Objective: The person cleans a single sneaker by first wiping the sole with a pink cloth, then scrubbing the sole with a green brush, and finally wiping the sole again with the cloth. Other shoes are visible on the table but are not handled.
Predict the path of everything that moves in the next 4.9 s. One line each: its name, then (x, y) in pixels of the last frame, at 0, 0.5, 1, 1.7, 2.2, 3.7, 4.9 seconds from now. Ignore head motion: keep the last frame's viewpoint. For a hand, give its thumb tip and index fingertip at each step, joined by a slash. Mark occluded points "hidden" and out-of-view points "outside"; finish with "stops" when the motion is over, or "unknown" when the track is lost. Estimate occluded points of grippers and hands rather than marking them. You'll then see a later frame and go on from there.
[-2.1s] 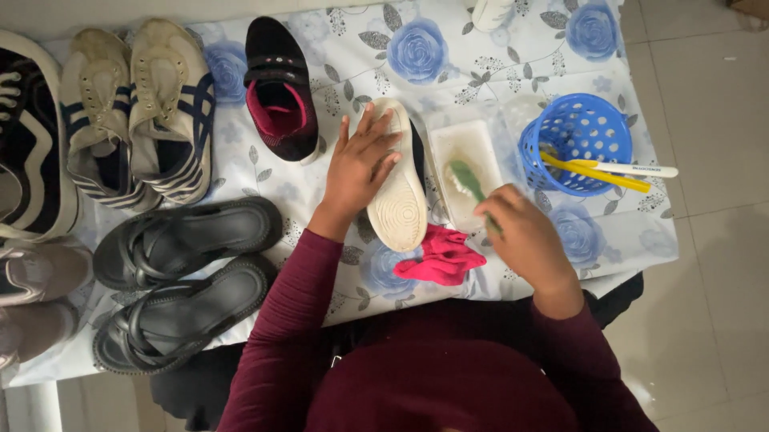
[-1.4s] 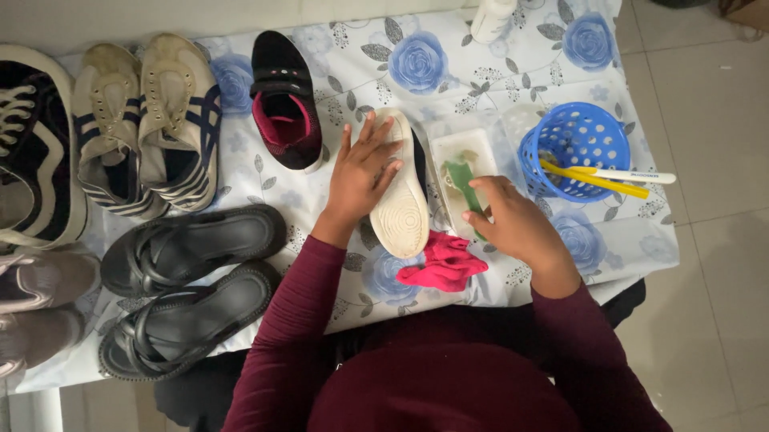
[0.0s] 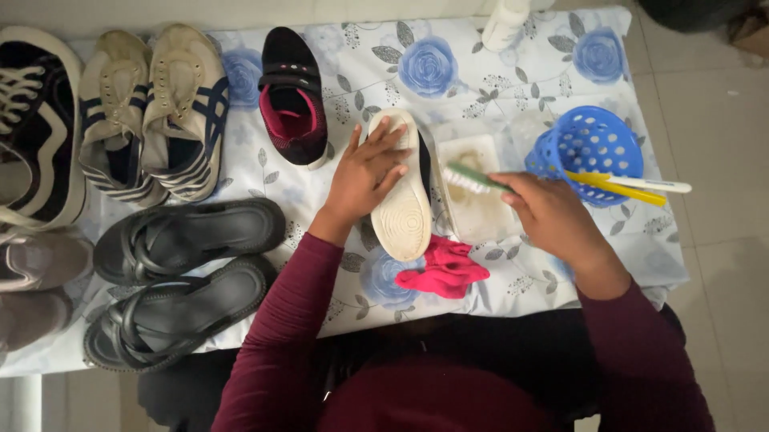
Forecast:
green scrub brush: (487, 181) (463, 200) (431, 205) (429, 217) (422, 220) (429, 215) (430, 198)
right hand: (504, 196)/(493, 176) (474, 200)/(480, 199) (419, 190)/(448, 175) (419, 152)/(432, 150) (403, 203)/(421, 191) (417, 179)/(426, 180) (420, 158)/(433, 163)

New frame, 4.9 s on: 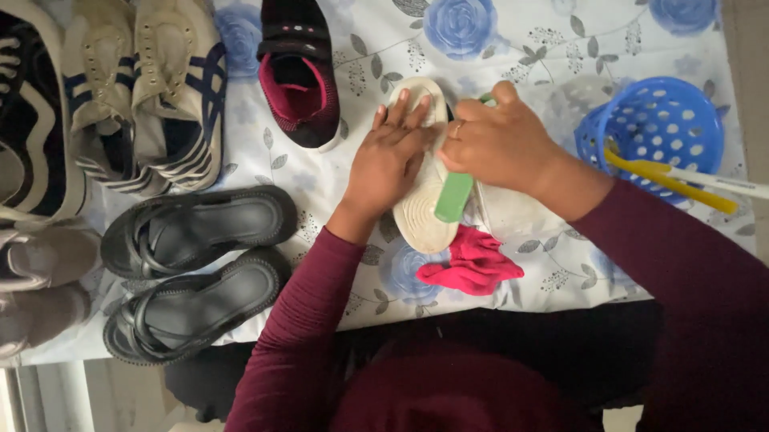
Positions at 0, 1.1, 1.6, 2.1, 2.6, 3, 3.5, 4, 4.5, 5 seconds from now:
green scrub brush: (457, 188) (454, 209) (444, 227) (454, 206) (454, 195) (450, 223) (441, 230) (435, 223) (427, 213) (437, 206)
right hand: (447, 141)/(462, 148) (444, 157)/(458, 165) (434, 177)/(453, 173) (451, 156)/(456, 169) (449, 149)/(460, 156) (432, 183)/(445, 191) (417, 199)/(440, 198) (424, 181)/(429, 187) (425, 166)/(429, 174) (443, 149)/(446, 158)

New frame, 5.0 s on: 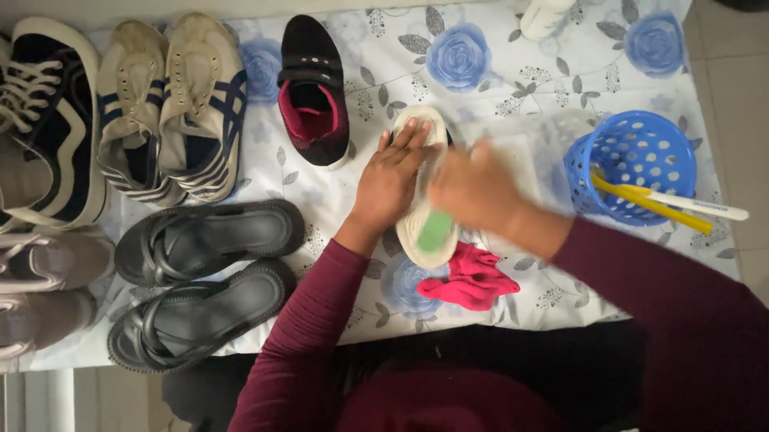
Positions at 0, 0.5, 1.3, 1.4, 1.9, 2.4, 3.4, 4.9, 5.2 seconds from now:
green scrub brush: (437, 224) (458, 221) (454, 218) (446, 246) (444, 236) (455, 205) (430, 251) (433, 200) (431, 196)
right hand: (444, 172)/(446, 181) (461, 171)/(463, 181) (459, 166)/(459, 177) (439, 209)/(441, 219) (439, 186)/(452, 202) (456, 159)/(457, 168) (416, 217)/(430, 219) (444, 148)/(448, 160) (434, 145)/(448, 158)

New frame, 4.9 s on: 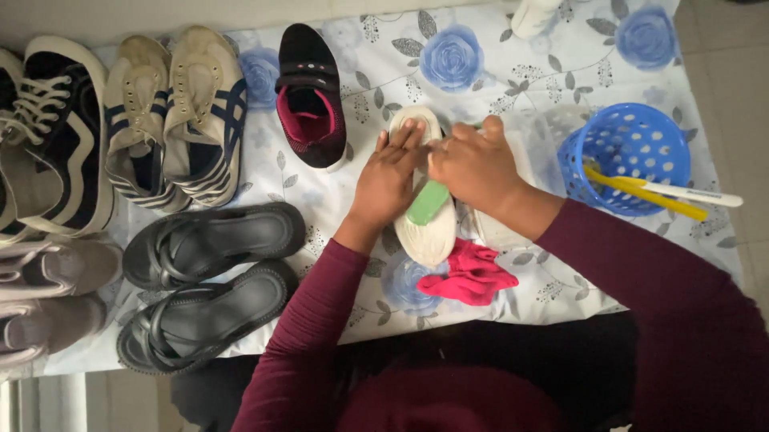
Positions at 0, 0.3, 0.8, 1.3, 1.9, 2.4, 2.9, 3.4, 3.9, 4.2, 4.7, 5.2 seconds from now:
green scrub brush: (430, 198) (428, 195) (430, 222) (444, 236) (446, 211) (443, 241) (443, 238) (453, 201) (452, 204) (428, 215) (435, 196) (534, 199)
right hand: (439, 146)/(444, 158) (429, 144)/(444, 156) (437, 177)/(436, 185) (434, 197)/(441, 203) (425, 195)/(437, 200) (426, 207)/(439, 209) (427, 211)/(434, 208) (433, 156)/(443, 163) (438, 156)/(448, 167) (415, 175)/(432, 178) (445, 154)/(449, 168) (549, 160)/(549, 170)

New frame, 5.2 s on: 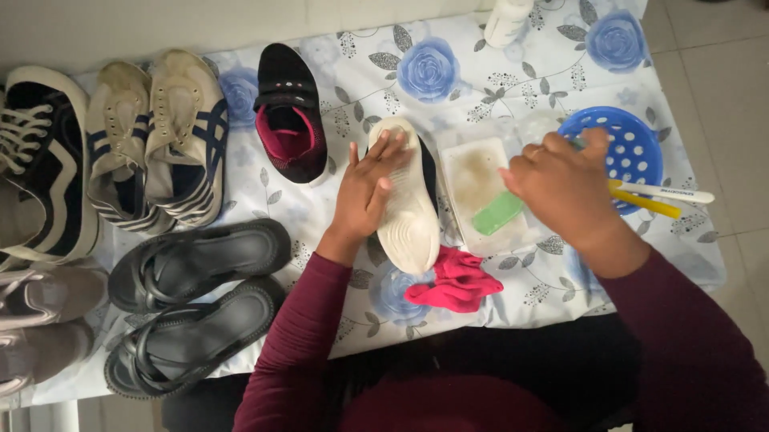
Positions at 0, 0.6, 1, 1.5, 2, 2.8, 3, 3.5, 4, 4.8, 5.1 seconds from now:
green scrub brush: (507, 206) (483, 201) stops
pink cloth: (454, 281) (454, 281) (413, 276) (460, 253) (456, 263) (474, 273) (470, 274) (468, 270) (448, 276) (451, 285) (486, 287)
left hand: (389, 182)/(413, 151) (386, 176)/(409, 155) (373, 177)/(409, 153) (366, 178)/(407, 149) (372, 177)/(410, 149) (384, 179)/(409, 150) (386, 178)/(410, 150) (408, 184)/(411, 154) (428, 216)/(442, 181) (404, 239)/(450, 223) (398, 243)/(443, 226)
right hand: (524, 167)/(525, 176) (460, 274)/(453, 252) (441, 280)/(430, 273) (388, 207)/(382, 199) (395, 275)/(384, 273) (412, 264)/(393, 253) (416, 290)/(405, 287) (398, 254)/(384, 252) (434, 282)/(419, 275) (457, 273)/(456, 280) (440, 264)/(437, 257)

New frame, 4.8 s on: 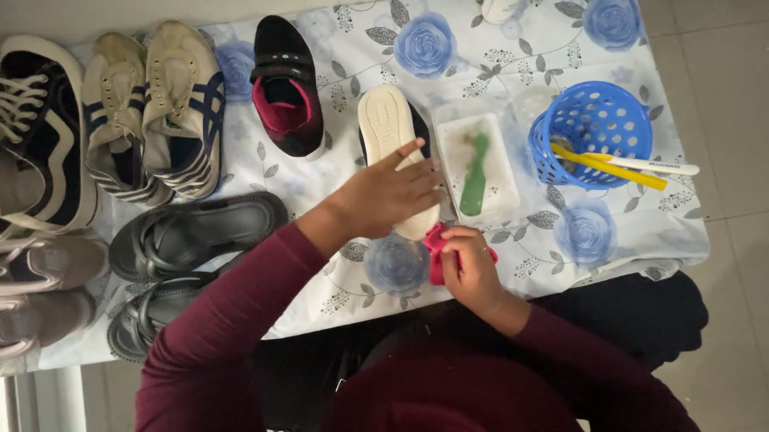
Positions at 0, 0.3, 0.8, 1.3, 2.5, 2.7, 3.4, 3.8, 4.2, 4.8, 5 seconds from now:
pink cloth: (440, 250) (473, 254) (459, 246) (428, 262) (445, 242) (457, 242) (426, 284) (432, 272) (387, 168) (395, 179) (398, 192)
left hand: (397, 211)/(441, 195) (391, 214)/(435, 197) (392, 217)/(439, 185) (386, 208)/(427, 170) (388, 238)/(436, 196) (429, 270)/(430, 207) (422, 261)/(418, 256) (404, 293)/(402, 292) (366, 168)/(374, 150) (400, 221)/(391, 175) (413, 255)/(392, 189)
right hand: (448, 243)/(446, 250) (432, 236)/(429, 230) (413, 261)/(398, 258) (411, 257)/(401, 244) (459, 226)/(468, 215) (478, 224)/(482, 213) (402, 294)/(423, 259) (436, 251)/(434, 245) (400, 153)/(386, 143) (405, 191)/(394, 164) (404, 198)/(396, 174)

